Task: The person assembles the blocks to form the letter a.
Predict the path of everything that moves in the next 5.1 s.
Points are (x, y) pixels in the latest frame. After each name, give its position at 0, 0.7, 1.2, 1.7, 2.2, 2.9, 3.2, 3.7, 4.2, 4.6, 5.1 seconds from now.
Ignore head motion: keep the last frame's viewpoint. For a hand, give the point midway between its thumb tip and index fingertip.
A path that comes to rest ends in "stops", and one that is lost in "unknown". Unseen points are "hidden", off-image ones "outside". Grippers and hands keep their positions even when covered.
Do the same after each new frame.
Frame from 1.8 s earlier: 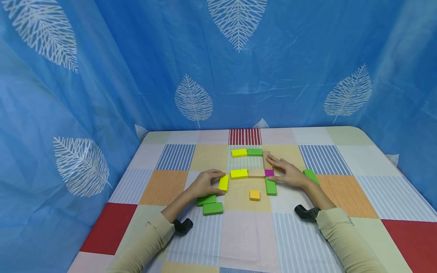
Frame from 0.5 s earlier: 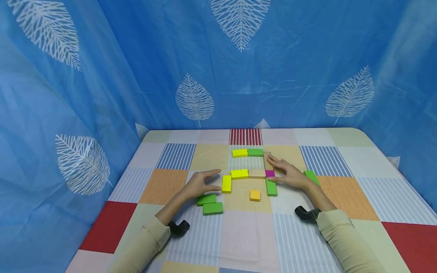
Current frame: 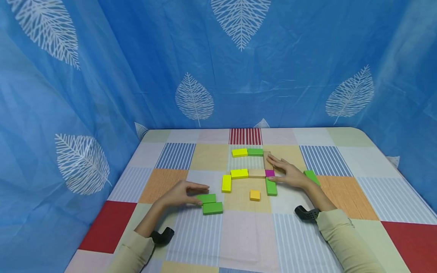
green rectangular block: (207, 199) (211, 202) (229, 207) (235, 204) (239, 202) stops
green rectangular block: (213, 208) (218, 210) (245, 216) (252, 216) stops
small orange square block: (255, 195) (255, 195) (255, 195) (255, 195) (255, 195) (255, 195) (255, 195) (255, 195) (255, 195) (257, 192) (284, 182)
left hand: (207, 197) (215, 208) (239, 212) (240, 206) (236, 204) (228, 177) stops

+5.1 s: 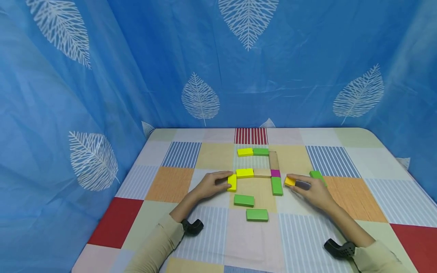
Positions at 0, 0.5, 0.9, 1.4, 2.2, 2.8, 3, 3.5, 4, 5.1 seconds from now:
right hand: (291, 183) (291, 183) (268, 189) (250, 199) stops

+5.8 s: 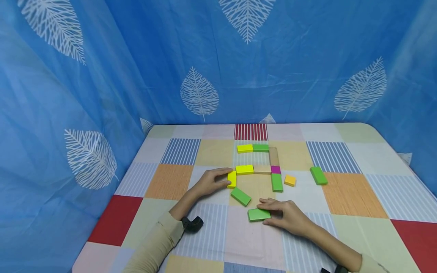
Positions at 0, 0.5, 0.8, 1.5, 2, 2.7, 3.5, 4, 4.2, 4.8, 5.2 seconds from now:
green rectangular block: (259, 215) (262, 203) stops
small orange square block: (290, 180) (290, 180) (290, 180) (290, 180) (290, 180) (290, 180) (284, 191) (279, 196) stops
right hand: (262, 215) (265, 204) (265, 204) (265, 203) (265, 203) (291, 178) (288, 192) (283, 198) stops

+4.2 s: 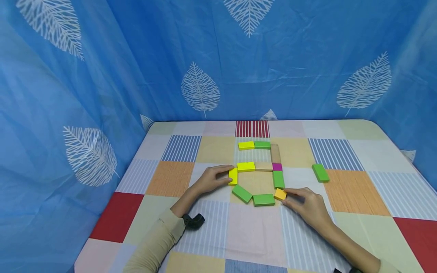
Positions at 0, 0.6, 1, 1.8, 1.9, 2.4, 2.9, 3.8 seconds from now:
green rectangular block: (320, 173) (320, 173) (320, 173) (320, 173) (320, 173) (320, 173) (303, 186) (295, 195)
right hand: (286, 197) (285, 196) (285, 196) (302, 180) (310, 174) (322, 172) (305, 188) (297, 195)

